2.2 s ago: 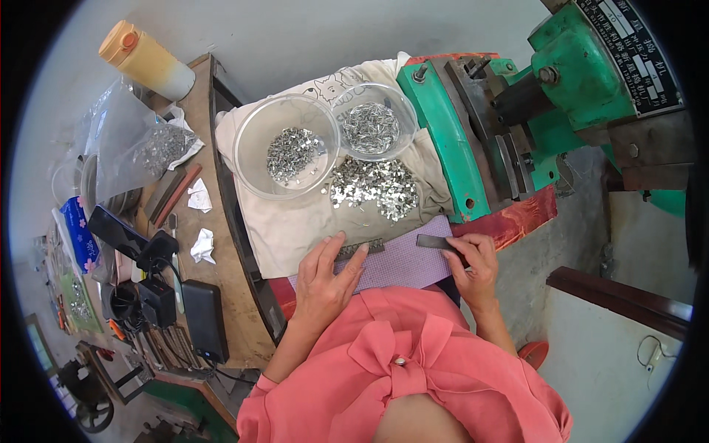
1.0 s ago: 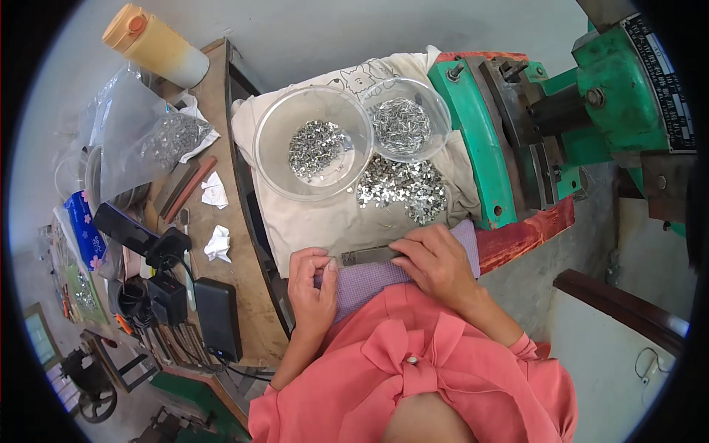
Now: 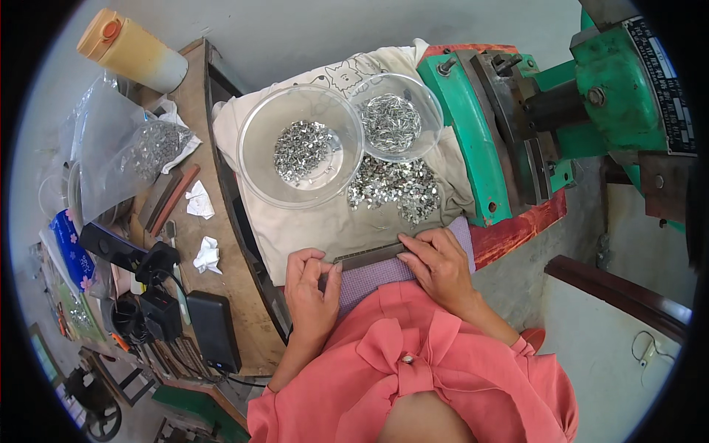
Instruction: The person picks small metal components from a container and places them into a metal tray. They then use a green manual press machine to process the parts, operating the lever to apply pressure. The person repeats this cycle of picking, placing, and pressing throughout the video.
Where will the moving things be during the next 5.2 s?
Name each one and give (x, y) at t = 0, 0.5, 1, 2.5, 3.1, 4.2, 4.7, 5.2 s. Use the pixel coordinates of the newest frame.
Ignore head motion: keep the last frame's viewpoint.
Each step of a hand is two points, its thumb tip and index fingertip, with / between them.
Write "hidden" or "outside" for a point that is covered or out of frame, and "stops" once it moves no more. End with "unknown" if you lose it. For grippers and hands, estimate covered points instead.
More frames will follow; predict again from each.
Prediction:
slotted metal tray: (360, 262) (360, 263) (368, 271) (535, 221) (524, 192) (525, 177) (518, 175) (518, 175)
flat metal cover bar: (370, 256) (367, 256) (371, 265) (537, 221) (526, 192) (528, 175) (521, 174) (521, 174)
left hand: (338, 267)/(329, 271) (336, 272)/(327, 271) (338, 283)/(338, 265) (532, 191)/(530, 185) (510, 203)/(531, 178) (497, 194)/(525, 173) (500, 206)/(515, 146) (506, 207)/(506, 136)
right hand: (401, 259)/(404, 236) (398, 259)/(401, 240) (398, 271)/(400, 255) (533, 239)/(546, 232) (519, 213)/(534, 204) (532, 159)/(528, 160) (547, 166)/(541, 158) (675, 223)/(679, 210)

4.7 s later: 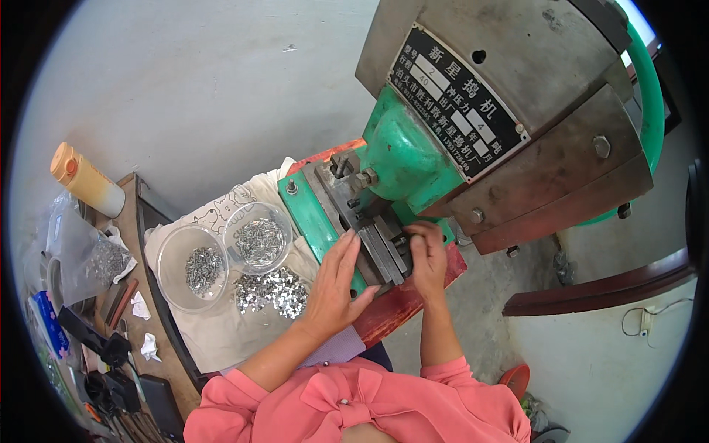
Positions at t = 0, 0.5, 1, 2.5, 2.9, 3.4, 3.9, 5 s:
slotted metal tray: (382, 257) (382, 257) (375, 247) (366, 226) (364, 226) (365, 227) (372, 229) (373, 257)
flat metal cover bar: (385, 255) (385, 255) (378, 245) (369, 223) (367, 224) (368, 224) (375, 226) (376, 255)
green press handwheel: (654, 122) (653, 108) (654, 116) (655, 114) (653, 107) (654, 113) (661, 122) (643, 112)
left hand: (371, 289)/(358, 237) (382, 287)/(356, 228) (376, 274)/(351, 219) (372, 245)/(346, 192) (371, 246)/(345, 192) (371, 246)/(345, 192) (379, 247)/(353, 194) (374, 284)/(352, 230)
right hand: (414, 237)/(411, 231) (593, 215)/(596, 198) (644, 149)/(641, 147) (654, 84)/(648, 84) (614, 192)/(623, 189) (648, 134)/(653, 115) (665, 132)/(660, 129) (638, 160)/(637, 150)

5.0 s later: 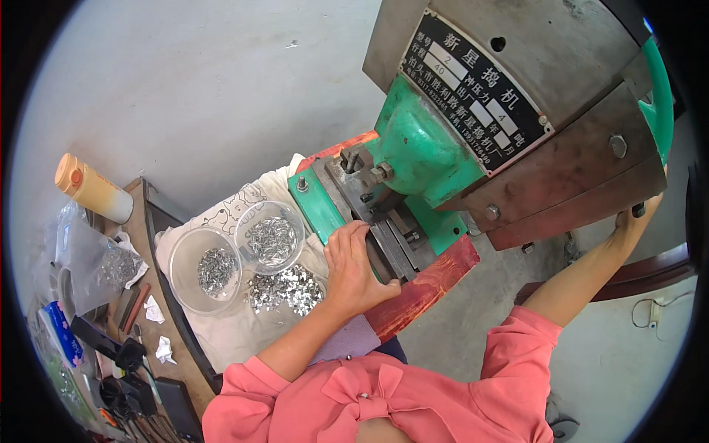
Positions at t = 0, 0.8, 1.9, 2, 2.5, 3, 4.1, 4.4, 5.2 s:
slotted metal tray: (388, 251) (397, 258) (402, 257) (410, 254) (432, 290) (333, 310) (273, 344) (307, 357) (288, 351)
flat metal cover bar: (391, 249) (401, 255) (407, 255) (413, 253) (436, 289) (338, 303) (347, 329) (357, 321) (349, 321)
green press handwheel: (660, 111) (605, 23) stops
left hand: (390, 278)/(366, 225) (397, 289)/(387, 231) (391, 258)/(398, 230) (396, 263)/(403, 236) (415, 297)/(420, 271) (325, 301)/(330, 292) (275, 358)/(278, 341) (302, 362)/(311, 358) (286, 360)/(274, 347)
right hand: (650, 152)/(649, 142) (520, 215)/(536, 207) (430, 250)/(438, 246) (422, 275)/(434, 269) (445, 301)/(448, 298) (361, 308)/(364, 292) (366, 318)/(364, 313) (373, 317)/(382, 306) (295, 328)/(294, 323)

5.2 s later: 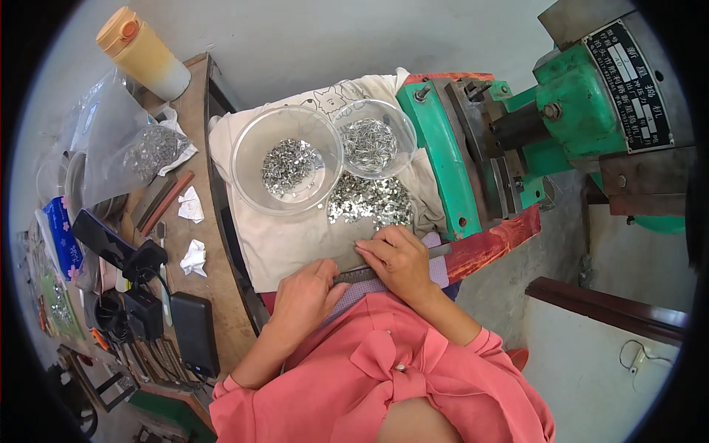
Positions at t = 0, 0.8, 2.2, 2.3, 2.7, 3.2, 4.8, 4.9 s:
left hand: (341, 286)/(332, 269) (329, 234)/(328, 219) (326, 254)/(325, 237) (326, 253)/(324, 237) (321, 250)/(319, 237) stops
right hand: (361, 250)/(363, 243) (362, 245)/(366, 242) (372, 221)/(369, 208) (361, 240)/(357, 229) (342, 239)/(343, 230) (351, 248)/(355, 242) (348, 244)/(347, 239) (347, 244)/(347, 238)

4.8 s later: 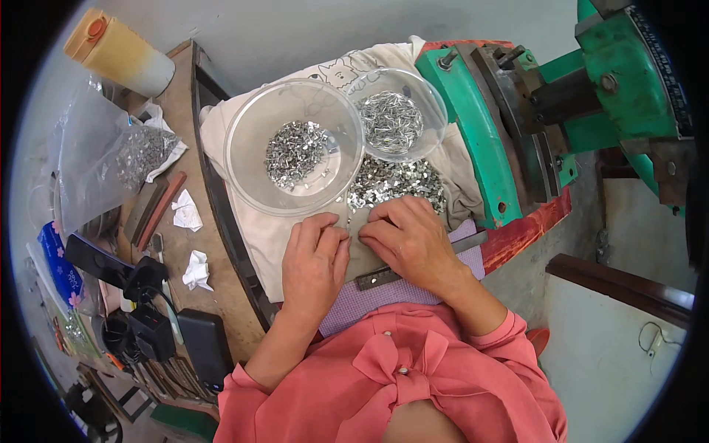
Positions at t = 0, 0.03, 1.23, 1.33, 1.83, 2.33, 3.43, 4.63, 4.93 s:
left hand: (341, 246)/(341, 235) (341, 246)/(340, 235) (352, 294)/(353, 286) (355, 294)/(356, 285) (365, 292)/(365, 279) (366, 288)/(368, 284) (339, 266)/(339, 256) (332, 249)/(332, 241) (331, 251)/(332, 241)
right hand: (371, 240)/(371, 235) (370, 240)/(370, 234) (355, 234)/(362, 230) (352, 234)/(360, 228) (389, 274)/(394, 269) (391, 232)/(392, 222) (377, 230)/(377, 224) (389, 239)/(390, 233) (388, 243)/(386, 235)

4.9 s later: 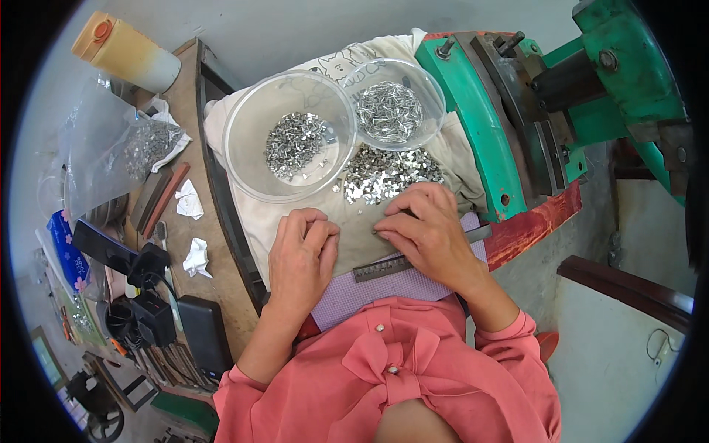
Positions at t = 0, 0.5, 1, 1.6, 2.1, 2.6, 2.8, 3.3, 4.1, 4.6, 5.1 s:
left hand: (331, 241)/(331, 231) (330, 245)/(328, 235) (330, 245)/(328, 236) (362, 278)/(362, 273) (363, 281)/(361, 266) (352, 283)/(352, 274) (353, 281)/(354, 274) (329, 257)/(328, 253) (330, 250)/(329, 241) (331, 257)/(331, 246) (340, 250)/(343, 240)
right hand: (388, 235)/(385, 227) (380, 238)/(381, 230) (400, 264)/(404, 258) (363, 216)/(368, 210) (390, 251)/(395, 244) (381, 276)/(383, 269) (397, 264)/(400, 256) (403, 267)/(404, 260) (401, 276)/(398, 268) (379, 239)/(382, 234) (380, 238)/(380, 232)

